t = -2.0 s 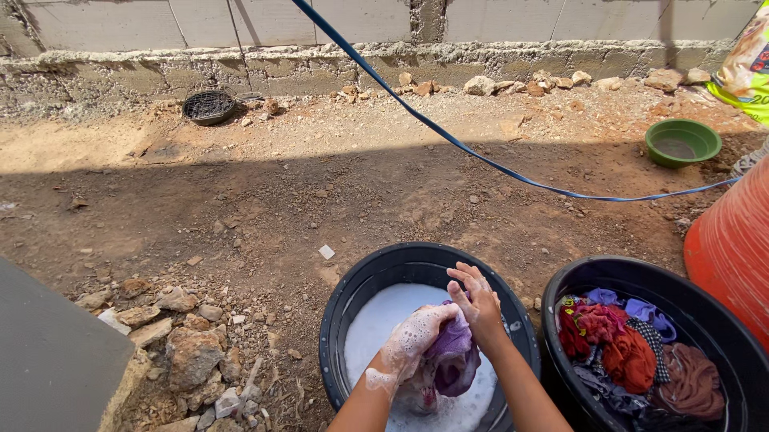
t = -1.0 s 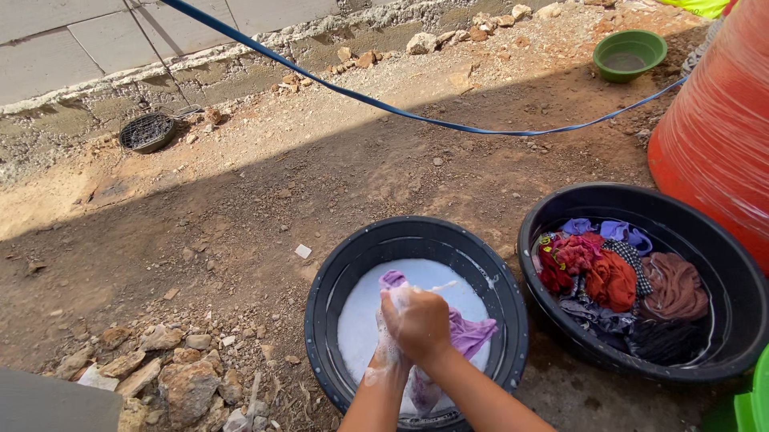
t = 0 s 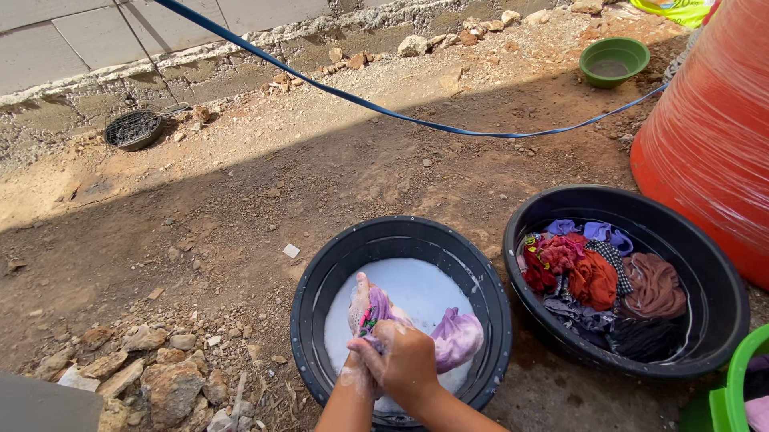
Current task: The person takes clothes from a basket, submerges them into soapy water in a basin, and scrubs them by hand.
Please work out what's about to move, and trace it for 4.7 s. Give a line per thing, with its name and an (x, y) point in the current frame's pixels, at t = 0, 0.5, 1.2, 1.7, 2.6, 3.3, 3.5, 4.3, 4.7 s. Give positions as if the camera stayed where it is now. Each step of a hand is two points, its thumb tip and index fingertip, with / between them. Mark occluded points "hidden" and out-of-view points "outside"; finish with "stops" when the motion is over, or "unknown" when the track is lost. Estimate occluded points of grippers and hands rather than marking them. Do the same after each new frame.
purple floral garment: (421, 334) (407, 335) (411, 312) (393, 316) (385, 308) (407, 321) (403, 322) (379, 301) (400, 326)
left hand: (371, 271)/(393, 281) (397, 287)/(413, 289) (400, 280)/(411, 285) (385, 290)/(403, 289) (379, 278)/(401, 283) (415, 300)/(402, 294) (392, 334)/(392, 315) (373, 276)/(388, 279) (407, 299)/(402, 296)
right hand: (358, 347)/(381, 348) (412, 273)/(412, 288) (380, 319)/(402, 313) (396, 303)/(396, 312) (367, 309)/(375, 306) (427, 334)/(411, 295) (430, 308)/(432, 301) (369, 312)/(373, 317) (409, 319)/(398, 291)

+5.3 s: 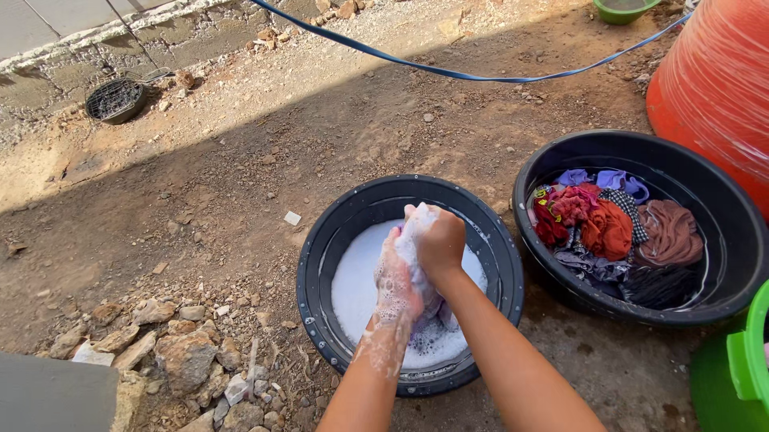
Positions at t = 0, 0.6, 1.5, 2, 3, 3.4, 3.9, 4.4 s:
purple floral garment: (421, 270) (412, 294) (398, 270) (438, 291) (413, 302) (426, 263) (424, 328) (408, 305)
left hand: (377, 227)/(407, 229) (397, 247)/(407, 250) (388, 237)/(403, 241) (404, 280)/(402, 269) (392, 238)/(406, 237) (395, 294)/(394, 280) (390, 255)/(409, 249) (374, 249)/(402, 259)
right hand: (408, 211)/(410, 227) (404, 281)/(395, 224) (381, 272)/(383, 274) (418, 261)/(419, 253) (394, 216)/(401, 215) (424, 242)/(416, 227) (395, 234)/(411, 244) (378, 232)/(402, 240)

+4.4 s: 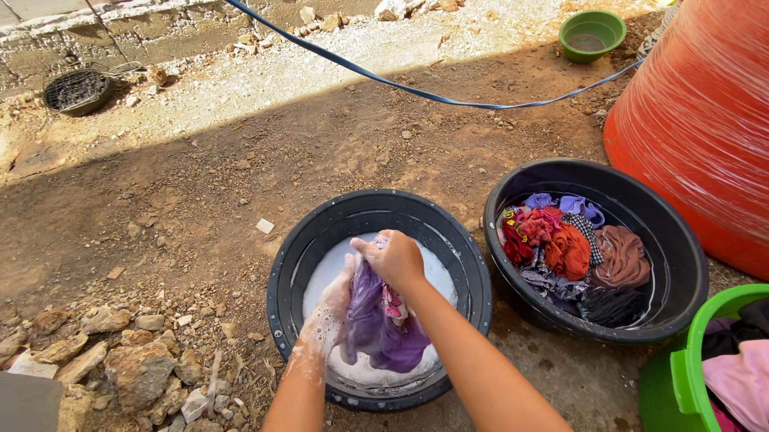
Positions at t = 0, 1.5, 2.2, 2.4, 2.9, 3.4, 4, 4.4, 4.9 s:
purple floral garment: (382, 318) (436, 214) (412, 266) (388, 260) (384, 273) (395, 278) (390, 284) (347, 275) (411, 227)
left hand: (351, 262)/(378, 273) (470, 168)/(450, 163) (400, 304)/(332, 241) (436, 270)/(391, 233) (409, 274)/(400, 265) (394, 269)/(397, 280) (406, 239)/(397, 256) (355, 240)/(351, 258) (418, 295)/(407, 238)
right hand: (356, 245)/(379, 253) (459, 170)/(449, 120) (409, 242)/(393, 228) (394, 266)/(369, 245) (383, 250)/(378, 231) (405, 231)/(410, 245) (382, 291)/(379, 290) (364, 291)/(373, 282) (368, 251)/(374, 242)

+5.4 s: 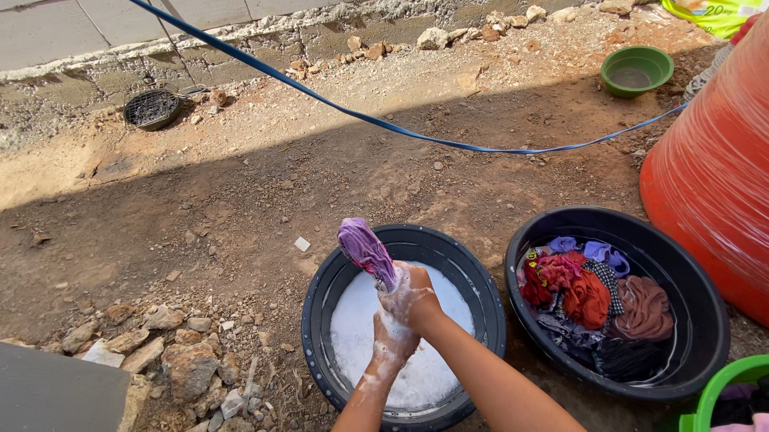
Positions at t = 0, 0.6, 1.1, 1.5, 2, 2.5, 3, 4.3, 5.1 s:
purple floral garment: (373, 262) (361, 282) (359, 291) (325, 270) (445, 256) (615, 317) stops
magenta printed garment: hidden hidden hidden hidden hidden outside outside outside (455, 292)
light pink garment: (738, 428) (738, 428) (738, 428) (738, 428) (738, 428) (738, 428) outside outside hidden
left hand: (434, 312)/(413, 283) (415, 316)/(405, 306) (412, 306)/(393, 292) (385, 282)/(397, 292) (464, 311)/(447, 301) (620, 319)/(587, 280) (711, 402)/(720, 383) outside/(749, 368) (415, 215)/(370, 201)
right hand: (378, 283)/(385, 281) (375, 306)/(382, 298) (417, 295)/(385, 306) (395, 288)/(382, 307) (497, 326)/(500, 303) (715, 402)/(736, 388) outside outside (515, 307)/(483, 263)

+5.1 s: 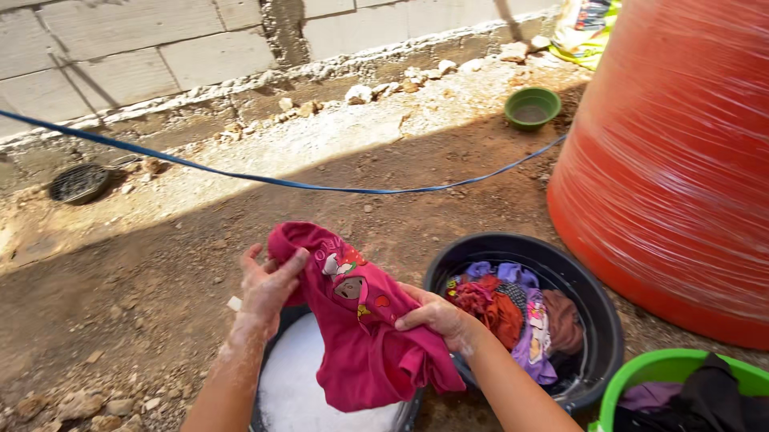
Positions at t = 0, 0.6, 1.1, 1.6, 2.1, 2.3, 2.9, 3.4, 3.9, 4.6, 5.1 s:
magenta printed garment: (361, 322) (332, 339) (318, 352) (341, 386) (344, 359) (337, 345) (345, 380) (339, 386) (302, 329) (313, 347) (320, 346)
left hand: (304, 253)/(268, 246) (278, 350)/(287, 340) (273, 356)/(273, 344) (314, 417)/(325, 389) (301, 362)/(309, 346) (289, 336)/(292, 313) (311, 424)/(313, 405) (294, 386)/(293, 387) (292, 300)/(292, 289) (274, 321)/(275, 316) (313, 321)/(326, 320)
right hand: (400, 327)/(375, 290) (371, 320)/(362, 279) (353, 340)/(337, 334) (365, 400)/(357, 388) (369, 335)/(361, 331) (351, 305)/(341, 299) (362, 400)/(361, 386) (365, 365)/(364, 360) (295, 391)/(283, 383) (340, 317)/(336, 322) (291, 340)/(300, 337)

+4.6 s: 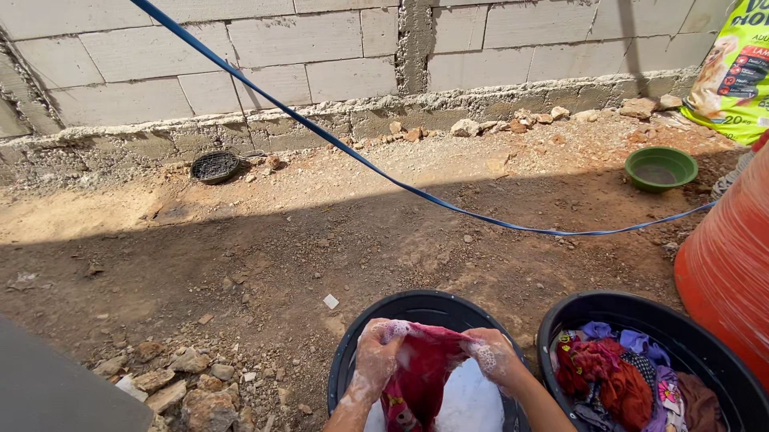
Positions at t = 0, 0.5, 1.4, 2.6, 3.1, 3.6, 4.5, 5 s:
magenta printed garment: (421, 366) (424, 366) (439, 387) (467, 393) (476, 361) (447, 322) (484, 144) outside
left hand: (402, 332)/(400, 327) (427, 341)/(436, 342) (444, 354)/(451, 341) (466, 375)/(464, 375) (461, 356)/(456, 333) (411, 302)/(413, 304) (443, 95)/(426, 125) outside
right hand: (461, 346)/(455, 349) (415, 356)/(422, 354) (464, 352)/(450, 348) (474, 331)/(471, 344) (474, 298)/(477, 310) (467, 294)/(466, 282) (570, 48)/(540, 69) outside

